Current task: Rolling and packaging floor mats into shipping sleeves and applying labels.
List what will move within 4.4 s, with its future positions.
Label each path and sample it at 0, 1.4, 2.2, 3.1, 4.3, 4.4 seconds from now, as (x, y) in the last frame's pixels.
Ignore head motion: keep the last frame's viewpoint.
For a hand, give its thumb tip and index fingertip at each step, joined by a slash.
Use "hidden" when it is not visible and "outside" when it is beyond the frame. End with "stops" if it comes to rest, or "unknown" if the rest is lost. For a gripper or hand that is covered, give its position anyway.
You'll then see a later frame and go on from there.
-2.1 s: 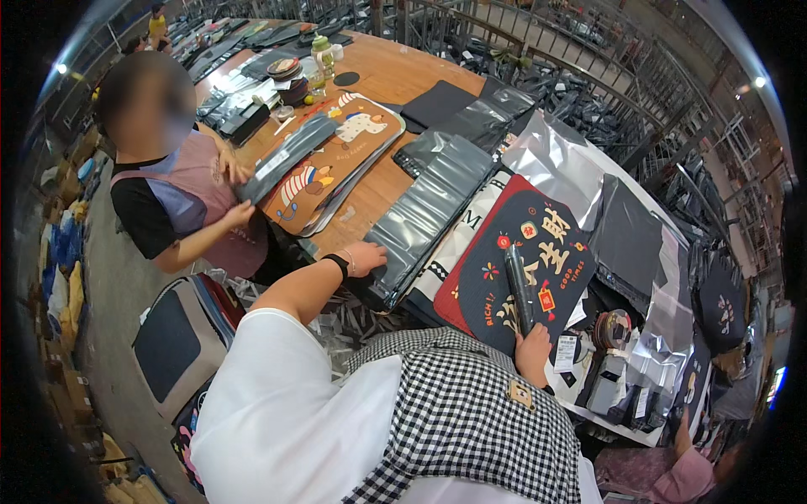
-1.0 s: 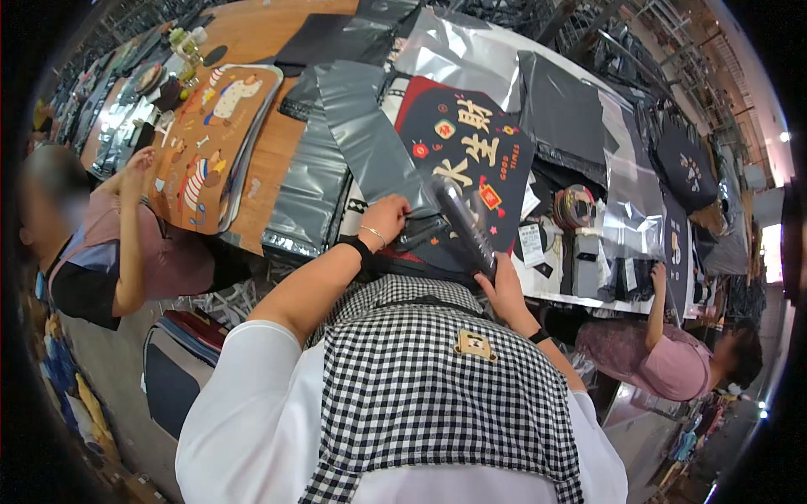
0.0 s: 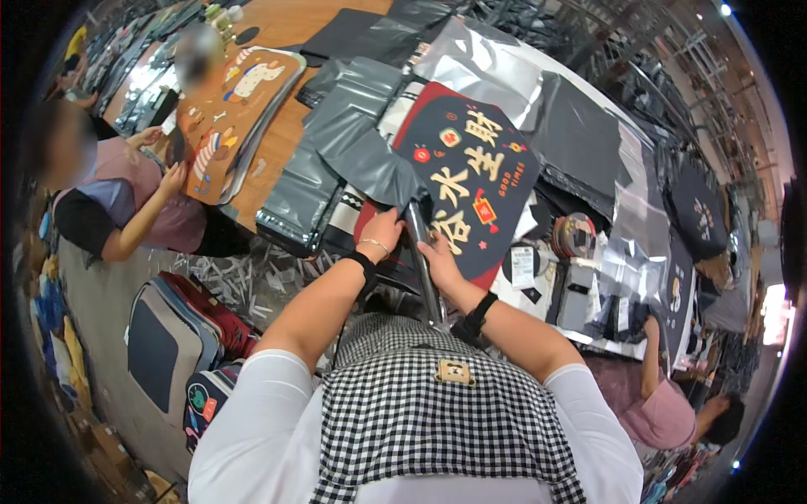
gray plastic shipping sleeve: (359, 145) (423, 164) (404, 191) (406, 207) (417, 180) (417, 178)
left hand: (405, 222)/(396, 217) (408, 259)/(407, 256) (390, 292)/(391, 295) (362, 289)/(372, 257) (392, 214)/(384, 204) (392, 214)/(383, 197)
right hand: (420, 241)/(430, 233) (462, 240)/(465, 239) (415, 278)/(416, 268) (502, 340)/(497, 331) (426, 221)/(434, 239) (425, 221)/(435, 238)

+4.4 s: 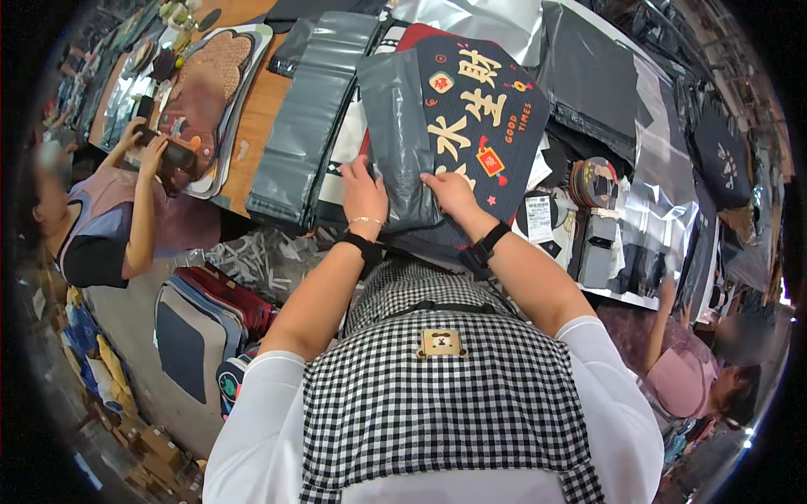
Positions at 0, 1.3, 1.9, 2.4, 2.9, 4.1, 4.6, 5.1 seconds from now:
gray plastic shipping sleeve: (397, 139) (396, 126) (396, 126) (396, 126) (396, 126) (396, 126) (396, 126) (406, 161)
white shipping label: (538, 219) hidden (398, 199) (362, 191) (407, 239) (405, 150) (406, 154) (394, 196)
left hand: (381, 177)/(370, 160) (452, 224)/(449, 182) (425, 250)/(393, 197) (398, 240)/(350, 188) (402, 252)/(405, 237) (434, 196)/(424, 165) (425, 189)/(428, 159) (381, 236)/(405, 215)
right hand: (421, 178)/(435, 195) (545, 209)/(547, 203) (445, 252)/(442, 242) (419, 243)/(420, 239) (417, 242)/(416, 237) (538, 323)/(540, 325) (540, 329)/(542, 332) (498, 190)/(480, 163)

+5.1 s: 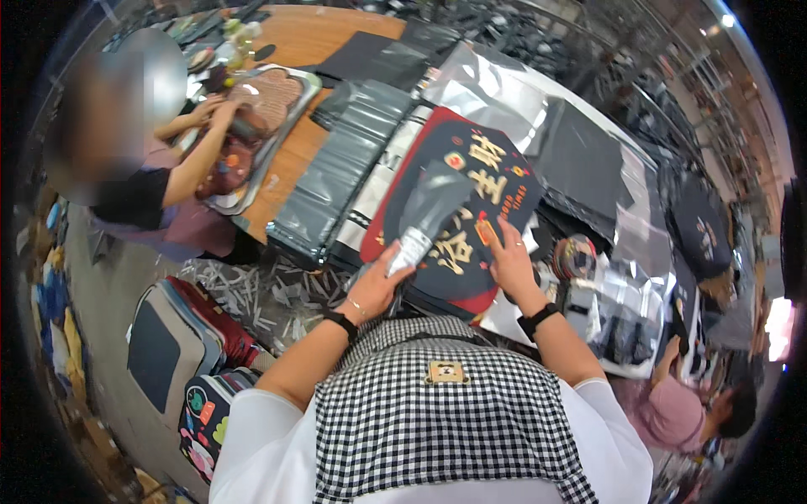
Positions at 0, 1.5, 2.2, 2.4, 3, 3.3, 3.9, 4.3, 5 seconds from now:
left hand: (389, 283)/(416, 266) (328, 288)/(327, 265) (411, 300)/(439, 268) (414, 296)/(436, 265) (416, 286)/(428, 266) (402, 284)/(426, 264) (406, 282)/(430, 265) (405, 279)/(424, 268) (421, 275)/(425, 268)
right hand: (496, 259)/(485, 232) (505, 202)/(505, 180) (513, 319)/(511, 315) (523, 298)/(521, 298) (526, 288)/(528, 291) (560, 312)/(562, 309) (584, 315)/(584, 311) (511, 270)/(517, 253) (451, 291)/(452, 283)

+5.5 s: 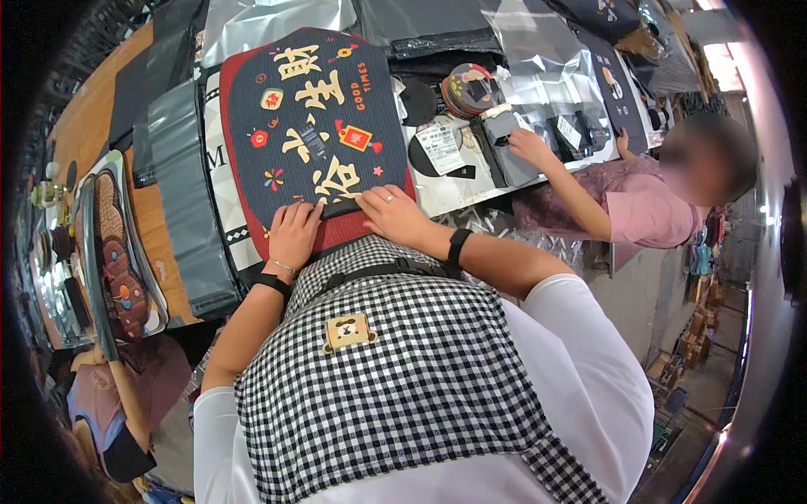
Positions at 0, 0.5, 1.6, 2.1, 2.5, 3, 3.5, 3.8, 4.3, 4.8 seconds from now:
navy mat with gold Chinese characters: (315, 129) (310, 108) (308, 127) (312, 165) (302, 161) (309, 161) (312, 173) (310, 170) (321, 165) (318, 168)
clear plastic wrap bag: hidden hidden outside (255, 0) (262, 4) (270, 6) (226, 11) (278, 72) (295, 107) (296, 102)
left hand: (316, 222)/(319, 204) (323, 189)/(322, 154) (290, 163)/(297, 136) (310, 226)/(321, 199) (316, 236)/(320, 207) (318, 234)/(324, 206) (311, 223)/(322, 195) (309, 213)/(315, 189) (304, 207)/(312, 179) (307, 193)/(291, 159)
right hand: (366, 229)/(359, 199) (341, 159)/(345, 116) (346, 145)/(324, 127) (273, 41)/(278, 37) (249, 53)/(256, 46) (263, 19)/(263, 18) (275, 2)/(274, 10) (287, 168)/(279, 160) (371, 138)/(360, 118) (343, 195)/(337, 155)

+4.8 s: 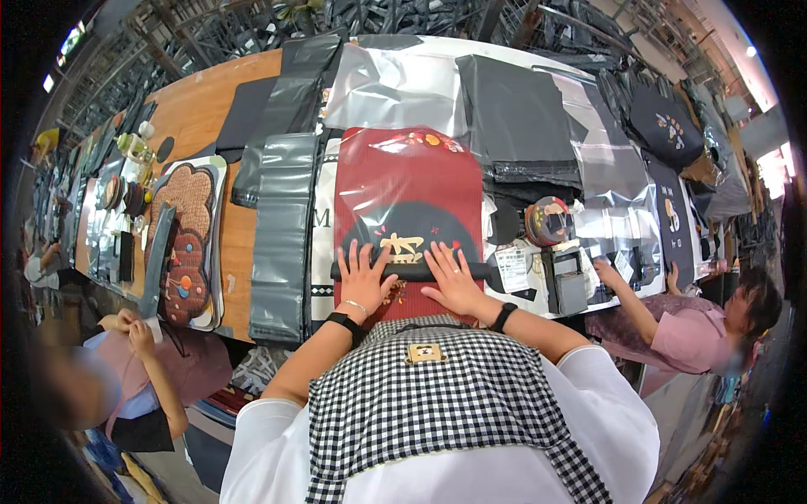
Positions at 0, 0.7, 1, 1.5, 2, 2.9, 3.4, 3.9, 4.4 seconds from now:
navy mat with gold Chinese characters: (407, 258) (410, 202) (409, 277) (413, 231) (421, 232) (440, 272) (426, 302) (435, 317) (391, 313)
clear plastic wrap bag: (410, 202) (412, 163) (410, 222) (413, 222) (417, 230) (432, 274) (420, 307) (435, 323) (393, 316)
gray plastic shipping sleeve: (282, 234) (282, 234) (282, 234) (282, 234) (282, 234) (282, 242) (315, 228) (338, 229) (371, 195)
left hand: (393, 277)/(388, 245) (398, 223)/(399, 191) (385, 301)/(393, 271) (397, 202)/(390, 182) (412, 232)/(411, 218) (268, 296)/(268, 295) (371, 275)/(369, 272) (357, 281)/(343, 267) (377, 297)/(370, 297)
right hand: (423, 289)/(427, 253) (423, 220)/(415, 191) (430, 285)/(420, 260) (424, 265)/(423, 217) (439, 244)/(425, 207) (472, 311)/(478, 286) (467, 337)/(470, 311) (426, 324)/(430, 310) (390, 273)/(403, 264)

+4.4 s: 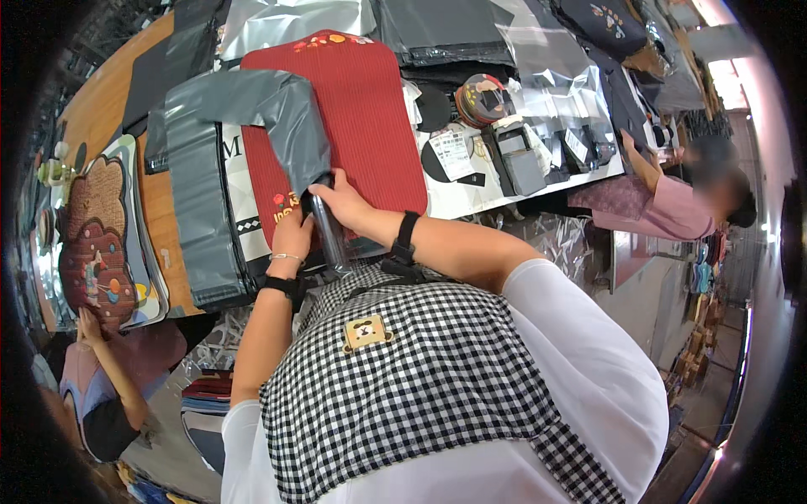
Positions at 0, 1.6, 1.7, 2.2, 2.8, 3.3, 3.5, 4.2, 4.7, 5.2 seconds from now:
gray plastic shipping sleeve: (280, 111) (313, 134) (312, 133) (312, 139) (308, 150) (307, 135) (313, 153) (305, 150) (310, 158) (310, 158)
left hand: (310, 217)/(304, 219) (315, 248)/(307, 234) (315, 246)/(314, 242) (316, 252)/(318, 251) (294, 258)/(286, 220) (310, 244)/(313, 218) (305, 221)/(298, 212) (325, 219)/(322, 183) (319, 243)/(327, 214) (281, 223)/(279, 191)
right hand: (316, 184)/(330, 174) (335, 217)/(334, 209) (312, 245)/(314, 236) (324, 242)/(327, 233) (444, 230)/(431, 217) (368, 218)/(345, 203) (357, 211)/(361, 222) (339, 223)/(323, 192) (445, 169)/(442, 166) (461, 167)/(460, 164)

